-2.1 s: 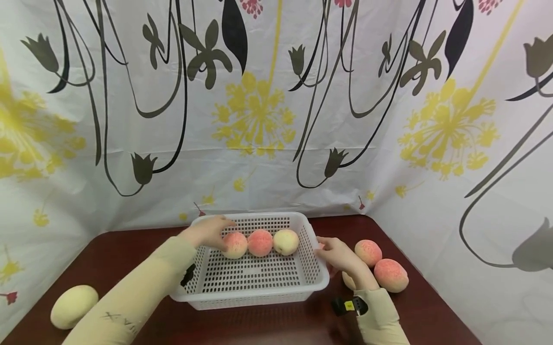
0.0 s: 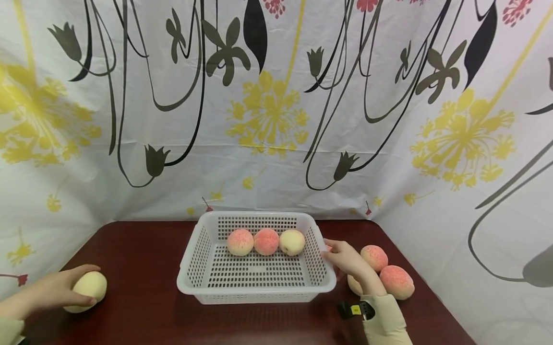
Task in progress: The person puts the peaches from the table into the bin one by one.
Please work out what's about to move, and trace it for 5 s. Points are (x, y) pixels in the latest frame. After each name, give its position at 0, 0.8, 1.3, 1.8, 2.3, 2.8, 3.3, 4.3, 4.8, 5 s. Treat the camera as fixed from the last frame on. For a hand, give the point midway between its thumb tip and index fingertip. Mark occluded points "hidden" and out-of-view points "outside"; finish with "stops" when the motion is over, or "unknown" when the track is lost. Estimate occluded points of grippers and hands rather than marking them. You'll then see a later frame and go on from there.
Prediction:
pale yellow peach: (86, 291) (90, 273) (97, 249) (124, 227) (166, 212) (204, 217) (218, 234) (218, 251) stops
left hand: (101, 283) (107, 266) (113, 240) (139, 225) (180, 212) (217, 216) (229, 235) (226, 255) stops

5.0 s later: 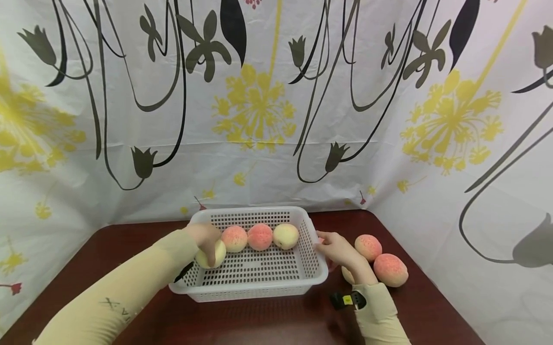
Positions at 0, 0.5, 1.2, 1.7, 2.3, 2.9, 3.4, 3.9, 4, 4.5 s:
left hand: (219, 257) (220, 258) (221, 259) (220, 259) (220, 246) (188, 221) (184, 236) (191, 243) stops

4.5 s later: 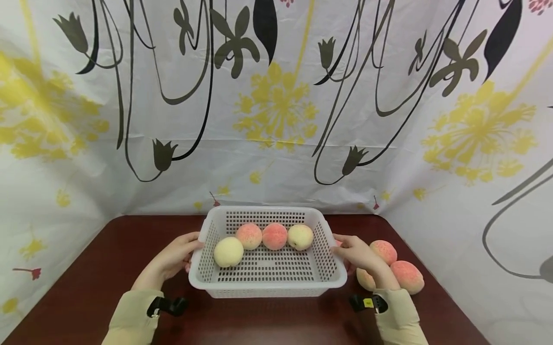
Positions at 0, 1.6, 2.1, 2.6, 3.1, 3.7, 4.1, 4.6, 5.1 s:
pink and yellow peach: (382, 253) hidden hidden hidden (384, 252) (384, 248) (383, 246) (380, 237) (375, 225)

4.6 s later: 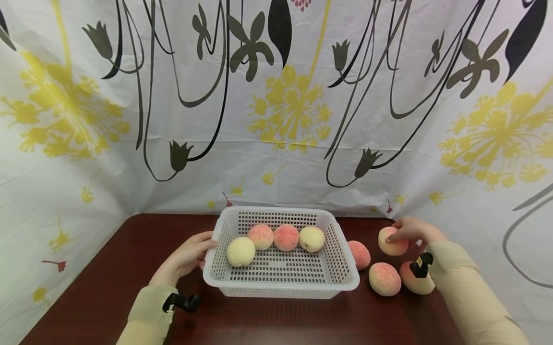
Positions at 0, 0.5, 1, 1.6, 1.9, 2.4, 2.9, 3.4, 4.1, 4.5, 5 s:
pink and yellow peach: (393, 241) (388, 229) (370, 223) (344, 221) (325, 226) (300, 241) (286, 252) (271, 263) (259, 270) (251, 273) (242, 273)
right hand: (395, 237) (390, 225) (373, 219) (344, 215) (326, 220) (298, 235) (284, 249) (270, 257) (261, 268) (254, 271) (245, 273)

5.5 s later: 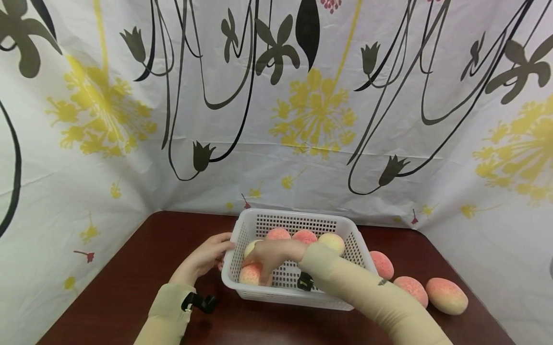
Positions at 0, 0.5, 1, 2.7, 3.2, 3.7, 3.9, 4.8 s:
right hand: (257, 276) (256, 276) (254, 273) (446, 277) (450, 290) (447, 287) stops

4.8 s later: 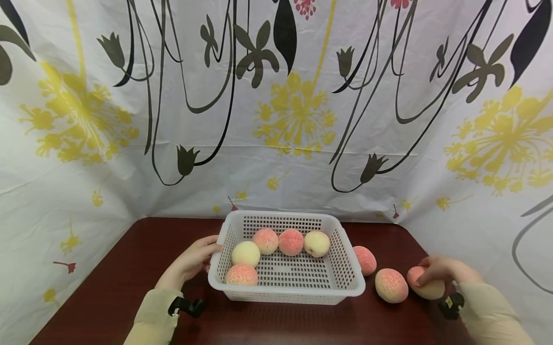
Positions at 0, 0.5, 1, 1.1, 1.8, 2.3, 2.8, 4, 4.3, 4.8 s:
red-topped yellow peach: (425, 283) (419, 265) (398, 245) (392, 241) (349, 230) (320, 238) (295, 247) (276, 261) stops
right hand: (424, 275) (419, 256) (397, 238) (391, 234) (348, 225) (319, 231) (297, 245) (276, 260) stops

